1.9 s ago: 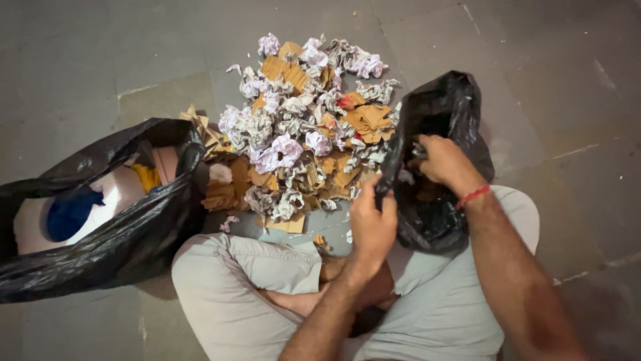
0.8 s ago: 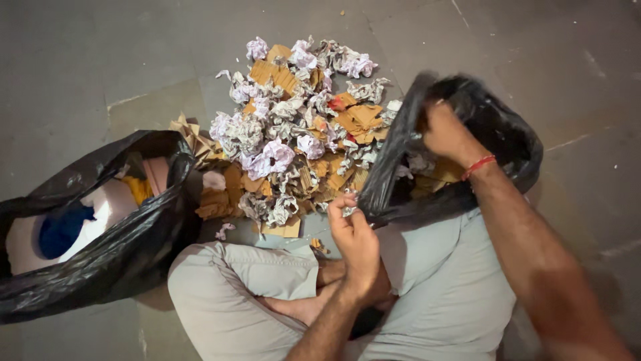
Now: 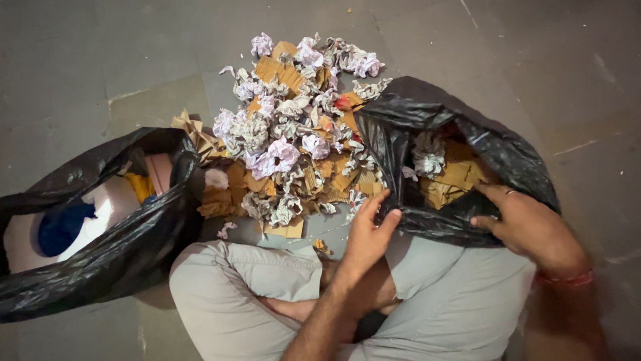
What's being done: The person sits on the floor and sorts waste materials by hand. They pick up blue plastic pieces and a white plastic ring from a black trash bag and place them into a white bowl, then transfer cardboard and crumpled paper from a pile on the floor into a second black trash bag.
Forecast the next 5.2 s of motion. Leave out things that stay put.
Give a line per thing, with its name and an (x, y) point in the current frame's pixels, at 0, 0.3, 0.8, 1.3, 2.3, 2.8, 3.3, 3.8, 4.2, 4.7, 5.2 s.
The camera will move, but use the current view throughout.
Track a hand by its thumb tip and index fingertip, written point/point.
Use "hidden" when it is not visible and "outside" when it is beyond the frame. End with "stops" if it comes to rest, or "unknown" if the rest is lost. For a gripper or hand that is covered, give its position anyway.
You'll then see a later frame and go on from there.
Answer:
small brown cardboard piece: (342, 178) (342, 178) (339, 171) (356, 170) (456, 167) (456, 167) (456, 167) (456, 167) hidden hidden hidden
flat squarish cardboard piece: (284, 228) (284, 228) (284, 228) (284, 228) (289, 227) (295, 229) (303, 233) (355, 191) (421, 173) (452, 158) hidden
left hand: (396, 211)/(388, 192) (348, 192)/(346, 192) (336, 178)/(334, 181) (331, 196)/(331, 201) (297, 219)/(262, 216) (296, 224)/(258, 210) (300, 229)/(257, 204) (324, 209)/(330, 191) (319, 195)/(323, 191) (350, 203)/(352, 193) (344, 197)/(339, 191)
right hand: (471, 219)/(477, 182) (448, 206)/(441, 174) (458, 129)/(478, 93) (397, 173)/(391, 150) (463, 143)/(484, 120) (433, 148)/(444, 131) (432, 147)/(442, 131) (385, 205)/(376, 173) (438, 159)/(431, 135) (468, 145)/(489, 125) (435, 141)/(442, 130)

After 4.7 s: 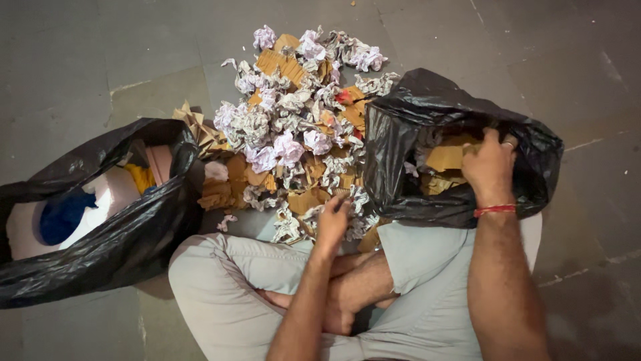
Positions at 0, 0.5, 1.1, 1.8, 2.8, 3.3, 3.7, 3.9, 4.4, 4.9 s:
black trash bag with paper and cardboard: (461, 150) (461, 150) (461, 150) (461, 150) (461, 159) (450, 155) (456, 155) (451, 159) (447, 162) (442, 165)
long corrugated cardboard piece: (309, 201) (305, 200) (317, 187) (364, 165) (448, 165) (440, 161) (435, 152) (425, 166) stops
left hand: (348, 201)/(351, 191) (343, 195)/(337, 189) (308, 209)/(301, 203) (321, 197)/(314, 181) (395, 177)/(377, 159) (381, 171)/(377, 154) (389, 178)/(384, 153) (386, 184)/(374, 156) (347, 193)/(342, 181) (340, 181)/(336, 174)
right hand: (467, 143)/(488, 123) (434, 139)/(441, 128) (407, 150)/(405, 135) (396, 166)/(403, 158) (467, 150)/(460, 139) (448, 149)/(440, 132) (430, 173)/(425, 147) (420, 167)/(423, 139) (431, 143)/(475, 95) (433, 137)/(456, 104)

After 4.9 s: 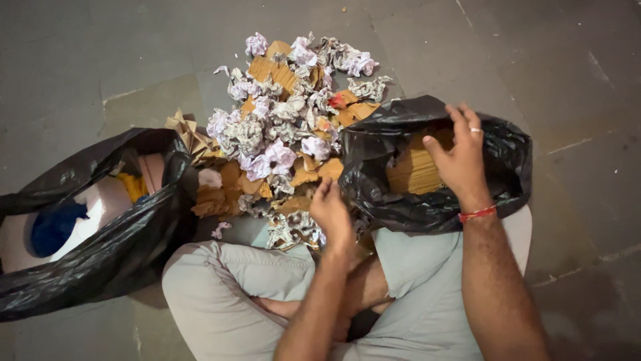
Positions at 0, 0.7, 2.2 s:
black trash bag with paper and cardboard: (436, 165) (438, 159) (458, 149)
torn brown cardboard scrap: (319, 171) (391, 168) (447, 167)
left hand: (335, 182)/(331, 175) (380, 205)/(377, 197) (408, 176)/(371, 139)
right hand: (426, 137)/(448, 104) (400, 170)/(398, 156) (461, 110)/(484, 78)

